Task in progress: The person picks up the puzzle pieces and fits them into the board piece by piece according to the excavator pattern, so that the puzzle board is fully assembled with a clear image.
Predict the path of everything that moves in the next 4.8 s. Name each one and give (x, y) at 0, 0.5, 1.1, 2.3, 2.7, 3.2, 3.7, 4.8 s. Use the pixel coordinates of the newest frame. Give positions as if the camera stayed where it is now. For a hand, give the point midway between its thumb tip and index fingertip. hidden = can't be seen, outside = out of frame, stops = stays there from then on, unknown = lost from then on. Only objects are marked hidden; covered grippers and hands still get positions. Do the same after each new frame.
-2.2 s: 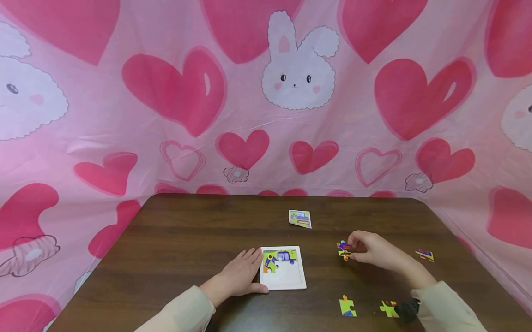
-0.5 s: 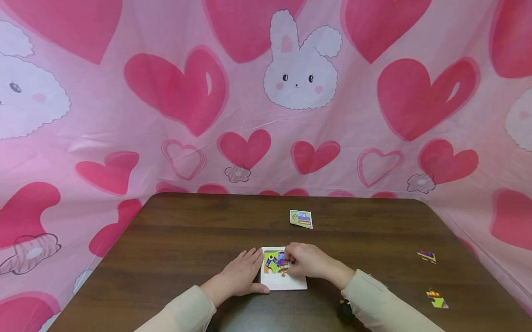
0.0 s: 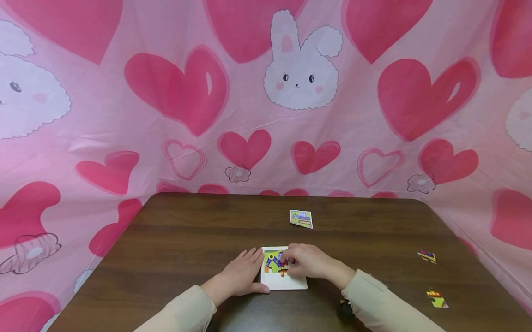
purple puzzle piece with orange stripe: (426, 256) (426, 256) (426, 256) (426, 256) (427, 255) (427, 256) (422, 248) (336, 228)
right hand: (285, 272) (284, 272) (316, 243) (416, 240) (435, 256) (437, 260) (430, 253) (343, 233)

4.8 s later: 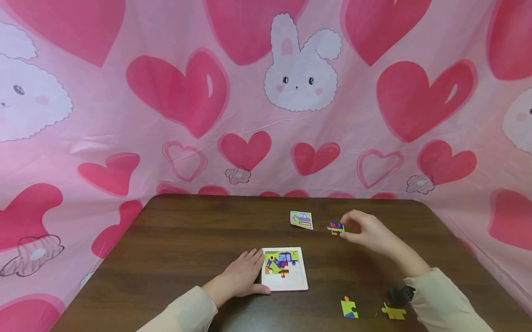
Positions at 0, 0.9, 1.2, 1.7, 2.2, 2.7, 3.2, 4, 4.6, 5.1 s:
purple puzzle piece with orange stripe: (336, 229) (295, 264) stops
green puzzle piece with blue corner and orange tab: (349, 309) (349, 309) (349, 309) (349, 309) (349, 309) (349, 309) (349, 309) (348, 308) (343, 300) (318, 288)
right hand: (343, 233) (299, 269) (298, 271) (297, 273) (296, 278) (302, 274) (328, 290) (353, 313) (349, 306) (323, 295)

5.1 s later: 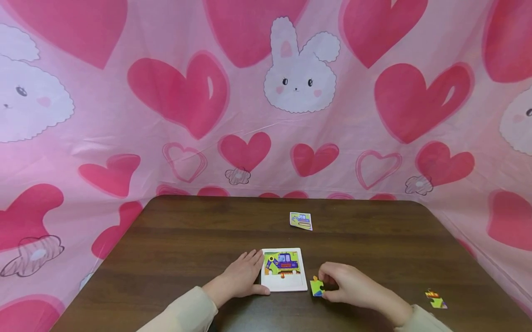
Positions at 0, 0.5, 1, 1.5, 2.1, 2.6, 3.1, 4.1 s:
green puzzle piece with blue corner and orange tab: (318, 288) (288, 279) (273, 280) stops
right hand: (322, 295) (294, 283) (280, 285) (276, 285) (275, 285) (288, 277) (330, 272) (402, 315)

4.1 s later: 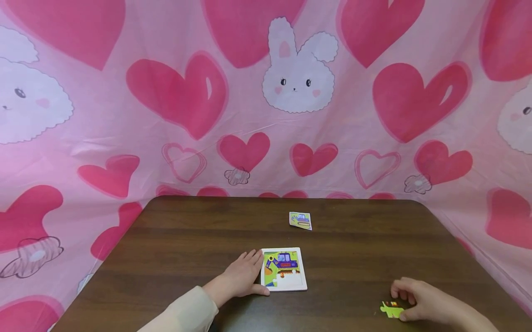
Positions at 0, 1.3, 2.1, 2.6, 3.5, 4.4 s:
lime green puzzle piece with orange edge: (392, 311) (355, 279) (304, 271) (286, 280) stops
right hand: (401, 313) (363, 285) (310, 275) (292, 285) (289, 284) (283, 290)

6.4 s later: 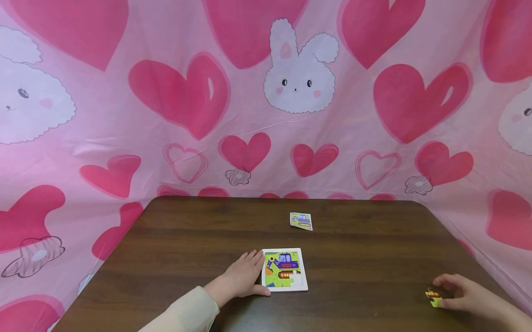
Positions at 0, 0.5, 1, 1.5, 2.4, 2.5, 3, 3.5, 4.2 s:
green corner puzzle piece with orange track pattern: (435, 299) (435, 299) (435, 291) (405, 265) (327, 252) (321, 255) (301, 275) (295, 279) hidden
right hand: (441, 298) (444, 305) (444, 299) (412, 272) (333, 259) (327, 262) (306, 283) (298, 288) unknown

